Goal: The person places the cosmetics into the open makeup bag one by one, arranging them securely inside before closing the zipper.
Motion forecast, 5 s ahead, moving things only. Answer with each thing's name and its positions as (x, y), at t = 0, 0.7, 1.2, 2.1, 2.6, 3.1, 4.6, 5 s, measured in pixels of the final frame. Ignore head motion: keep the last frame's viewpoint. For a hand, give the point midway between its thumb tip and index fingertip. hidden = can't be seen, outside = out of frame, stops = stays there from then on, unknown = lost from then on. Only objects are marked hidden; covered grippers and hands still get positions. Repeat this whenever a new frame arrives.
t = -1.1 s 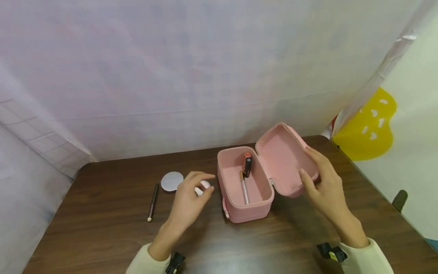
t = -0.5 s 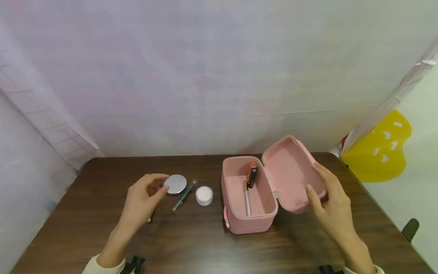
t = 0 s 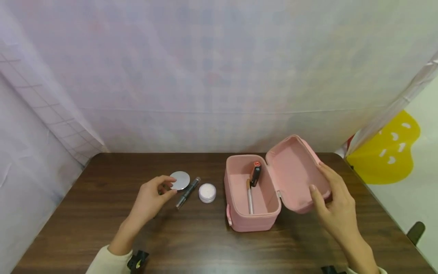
left hand: (184, 185) (192, 195) (192, 197) (188, 176) (191, 179) stops

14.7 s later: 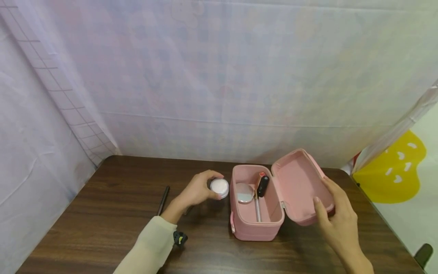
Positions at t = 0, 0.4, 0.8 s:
small round white jar: (219, 188) (222, 183) (228, 180)
left hand: (229, 186) (232, 181) (236, 178)

